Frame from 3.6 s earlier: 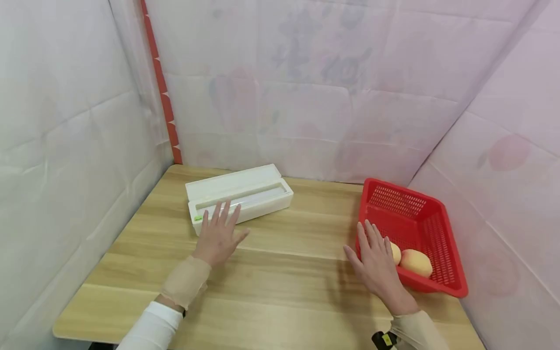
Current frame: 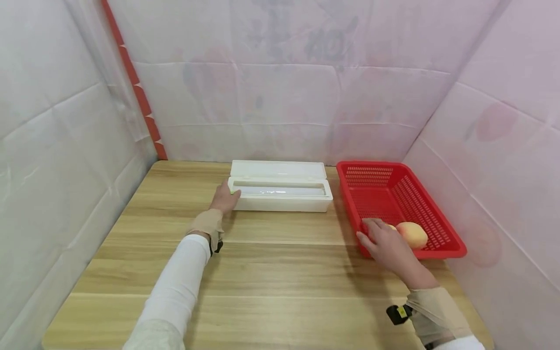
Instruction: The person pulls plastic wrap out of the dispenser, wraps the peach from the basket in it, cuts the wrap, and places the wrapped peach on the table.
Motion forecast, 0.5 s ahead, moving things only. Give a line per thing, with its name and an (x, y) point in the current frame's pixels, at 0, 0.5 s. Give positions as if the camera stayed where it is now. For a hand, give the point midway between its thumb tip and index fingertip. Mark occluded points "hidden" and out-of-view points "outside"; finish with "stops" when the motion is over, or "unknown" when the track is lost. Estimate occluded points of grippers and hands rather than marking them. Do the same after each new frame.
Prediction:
left hand: (241, 184) (260, 198)
right hand: (371, 230) (337, 197)

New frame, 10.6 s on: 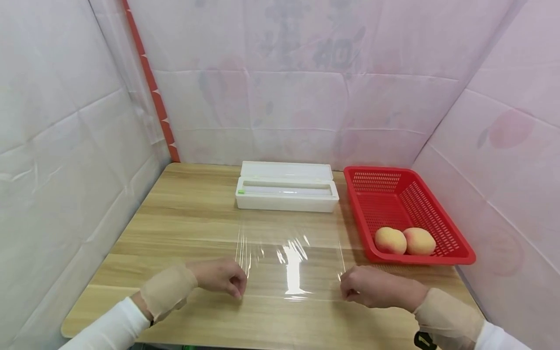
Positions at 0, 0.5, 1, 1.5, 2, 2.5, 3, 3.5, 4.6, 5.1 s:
left hand: (245, 304) (247, 307) (250, 302) (252, 299) (247, 302) (253, 292) (254, 287) stops
right hand: (360, 305) (354, 306) (348, 308) (344, 304) (349, 308) (359, 313) (361, 310) (363, 312) (397, 229) (400, 242)

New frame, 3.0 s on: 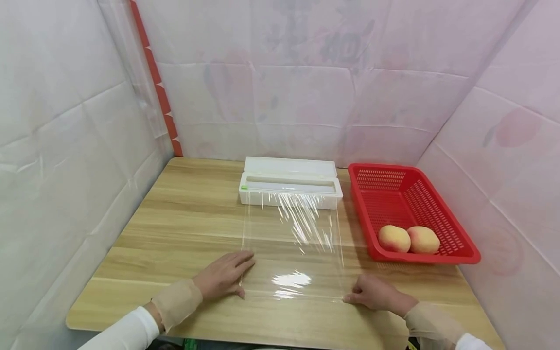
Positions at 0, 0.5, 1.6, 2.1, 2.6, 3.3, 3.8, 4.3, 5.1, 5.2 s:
yellow peach: (394, 239) (394, 239) (394, 239) (392, 238) (391, 237) (392, 226) (393, 213) (356, 215) (298, 247) (294, 250)
right hand: (364, 307) (366, 309) (402, 228) (404, 240) (403, 240) (402, 229) (406, 213) (369, 216) (307, 248) (303, 250)

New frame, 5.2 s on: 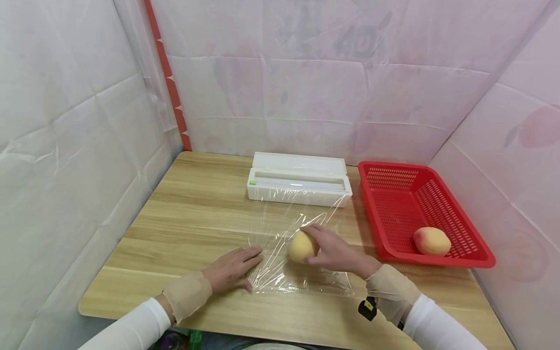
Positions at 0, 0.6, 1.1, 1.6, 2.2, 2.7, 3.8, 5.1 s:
clear plastic wrap sheet: (296, 241) (296, 241) (296, 241) (296, 241) (298, 238) (299, 237) (301, 231) (304, 222)
left hand: (264, 277) (265, 277) (265, 277) (265, 278) (259, 289) (259, 292) (304, 261) (324, 245)
right hand: (311, 248) (307, 254) (309, 259) (329, 265) (346, 296) (346, 290) (346, 275) (341, 257)

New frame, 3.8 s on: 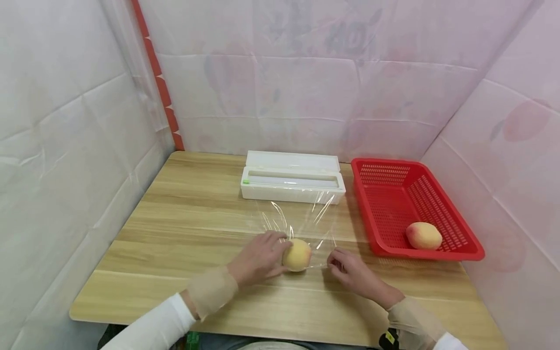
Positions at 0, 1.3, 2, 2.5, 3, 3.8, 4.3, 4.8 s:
yellow peach: (297, 255) (298, 248) (295, 243) (295, 240) (296, 236) (295, 227) (294, 222) (296, 219)
clear plastic wrap sheet: (294, 229) (295, 220) (295, 217) (294, 212) (295, 213) (295, 208) (294, 205) (295, 203)
left hand: (298, 258) (318, 242) (316, 231) (311, 221) (307, 244) (303, 231) (301, 226) (302, 222)
right hand: (340, 271) (335, 254) (316, 257) (315, 249) (313, 242) (309, 230) (307, 223) (307, 221)

